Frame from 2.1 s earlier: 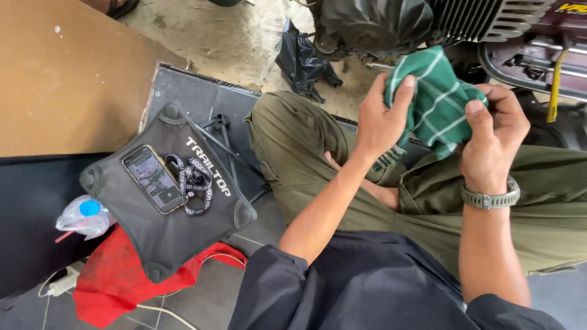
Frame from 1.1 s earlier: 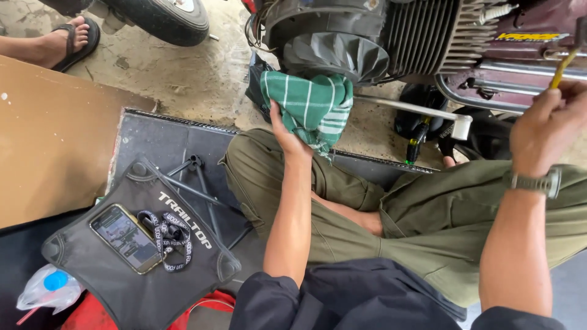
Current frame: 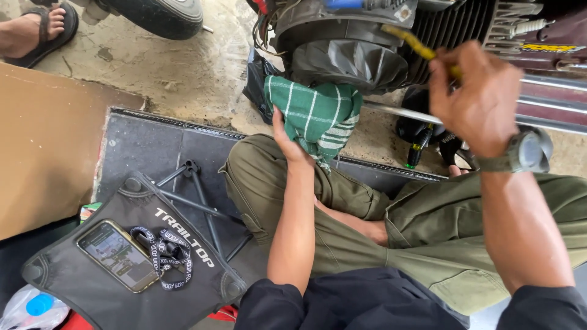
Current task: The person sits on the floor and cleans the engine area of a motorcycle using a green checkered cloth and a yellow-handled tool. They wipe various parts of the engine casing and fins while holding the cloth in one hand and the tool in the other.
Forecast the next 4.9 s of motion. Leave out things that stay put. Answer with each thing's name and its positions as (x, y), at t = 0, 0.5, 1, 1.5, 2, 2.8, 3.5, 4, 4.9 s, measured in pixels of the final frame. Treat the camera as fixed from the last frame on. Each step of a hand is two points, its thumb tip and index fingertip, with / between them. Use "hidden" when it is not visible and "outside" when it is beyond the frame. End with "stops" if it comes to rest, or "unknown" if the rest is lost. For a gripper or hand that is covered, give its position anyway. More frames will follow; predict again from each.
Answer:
yellow-handled brush: (422, 50) (420, 48) (413, 46) (402, 46) (402, 42) (387, 46) (400, 44) (384, 53) (418, 47)
right hand: (442, 55)/(447, 63) (437, 51)/(446, 55) (428, 50)/(440, 53) (419, 47)/(429, 51) (413, 43)/(423, 50) (399, 48)/(410, 56) (408, 41)/(415, 43) (394, 51)/(400, 56) (426, 45)/(432, 50)

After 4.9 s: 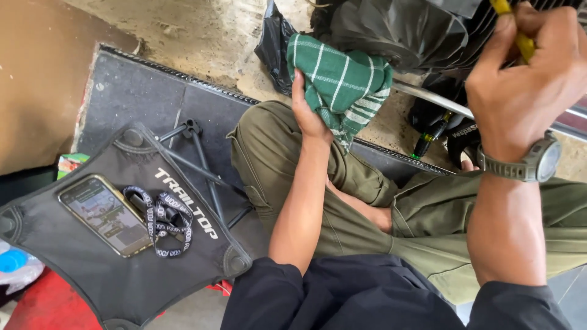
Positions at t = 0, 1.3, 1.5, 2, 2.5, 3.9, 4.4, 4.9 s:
yellow-handled brush: (509, 18) (492, 10) (465, 11) (486, 15) (503, 34) (476, 12) (472, 5) (476, 9)
right hand: (508, 18)/(516, 25) (492, 11)/(501, 16) (475, 18)/(482, 30) (485, 16)/(493, 19) (508, 40)/(513, 30) (491, 21)/(494, 23) (490, 17)/(496, 19) (496, 22)/(500, 23)

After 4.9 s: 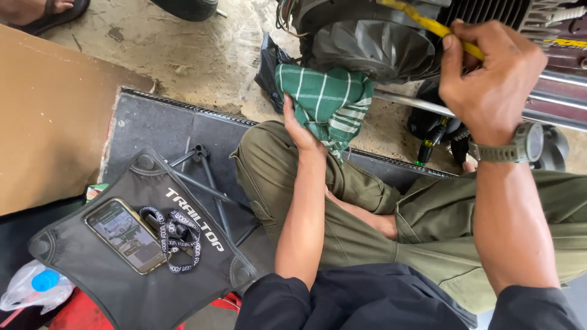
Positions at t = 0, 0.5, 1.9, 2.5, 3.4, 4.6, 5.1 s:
yellow-handled brush: (431, 26) (423, 25) (481, 48) (480, 53) (462, 53) (474, 45) (497, 41)
right hand: (450, 35)/(454, 35) (440, 34)/(442, 34) (464, 30)/(475, 56) (465, 36)/(468, 55) (468, 59)/(475, 60) (482, 52)/(486, 48) (492, 32)/(508, 47)

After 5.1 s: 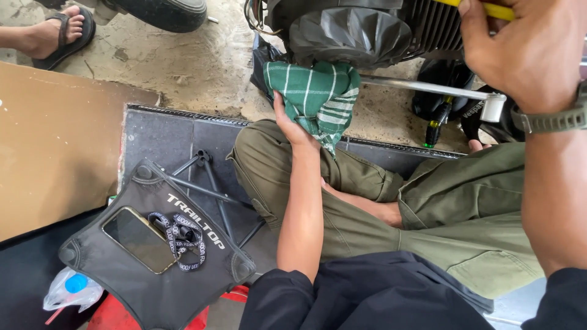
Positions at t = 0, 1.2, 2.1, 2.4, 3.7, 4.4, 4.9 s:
green checkered cloth: (315, 97) (312, 100) (335, 48) (358, 53) (322, 79) (292, 72) (292, 72)
yellow-handled brush: (477, 6) (525, 11) (534, 66) (547, 65) (505, 65) (431, 16) (432, 14)
left hand: (276, 93)/(293, 77) (276, 103)/(283, 84) (407, 23)/outside (382, 68)/(386, 36) (293, 80)/(282, 61) (254, 67)/(246, 58) (257, 66)/(251, 56)
right hand: outside/(490, 11) (566, 37)/(560, 26) (552, 83)/(546, 79) (568, 87)/(561, 76) (524, 81)/(525, 67) (452, 27)/(449, 20) (459, 23)/(457, 16)

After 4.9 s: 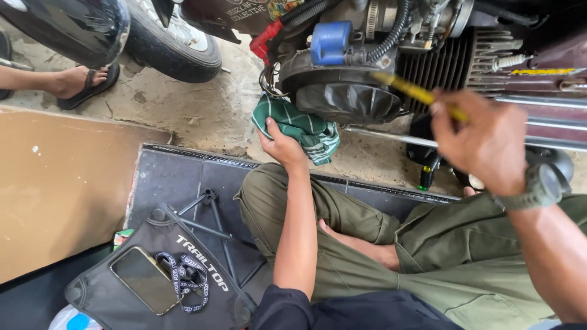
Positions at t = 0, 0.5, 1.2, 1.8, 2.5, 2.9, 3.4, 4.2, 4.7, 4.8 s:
green checkered cloth: (299, 126) (299, 129) (302, 129) (299, 128) (299, 127) (303, 131) (375, 116) (371, 102) (375, 109) (374, 107)
yellow-handled brush: (419, 93) (420, 103) (414, 105) (426, 94) (419, 88) (465, 101) (483, 143) (485, 154) (507, 154) (513, 149)
left hand: (268, 122)/(262, 112) (269, 122)/(264, 113) (270, 123)/(264, 112) (270, 123)/(265, 113) (269, 122)/(265, 111) (285, 131)/(283, 121) (396, 113)/(378, 92) (405, 100)/(382, 76) (387, 99)/(359, 84) (375, 109)/(358, 89)
right hand: (441, 103)/(440, 96) (440, 113)/(441, 107) (439, 107)/(437, 101) (439, 106)/(440, 100) (436, 95)/(438, 91) (475, 114)/(476, 106) (496, 159)/(493, 149) (497, 169)/(491, 161) (519, 170)/(514, 160) (526, 169)/(518, 159)

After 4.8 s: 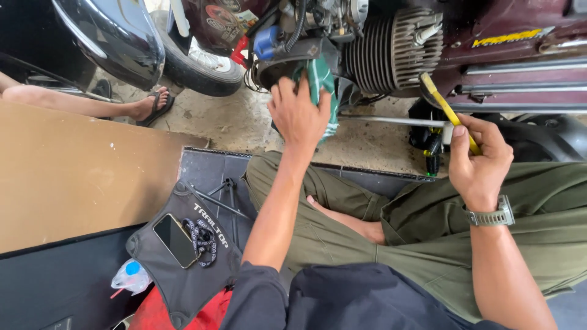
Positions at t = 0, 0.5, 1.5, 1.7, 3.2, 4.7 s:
green checkered cloth: (321, 90) (325, 101) (325, 90) (329, 89) (319, 127) (292, 108)
yellow-handled brush: (449, 112) (450, 111) (446, 109) (465, 108) (425, 115) (320, 72)
left hand: (321, 91)/(307, 77) (330, 98)/(314, 84) (341, 73)/(328, 63) (339, 71)/(326, 65) (294, 122)/(293, 115) (294, 105)/(282, 87)
right hand: (460, 128)/(459, 121) (460, 126)/(459, 119) (456, 123)/(456, 117) (474, 124)/(473, 118) (434, 129)/(432, 123) (340, 72)/(345, 81)

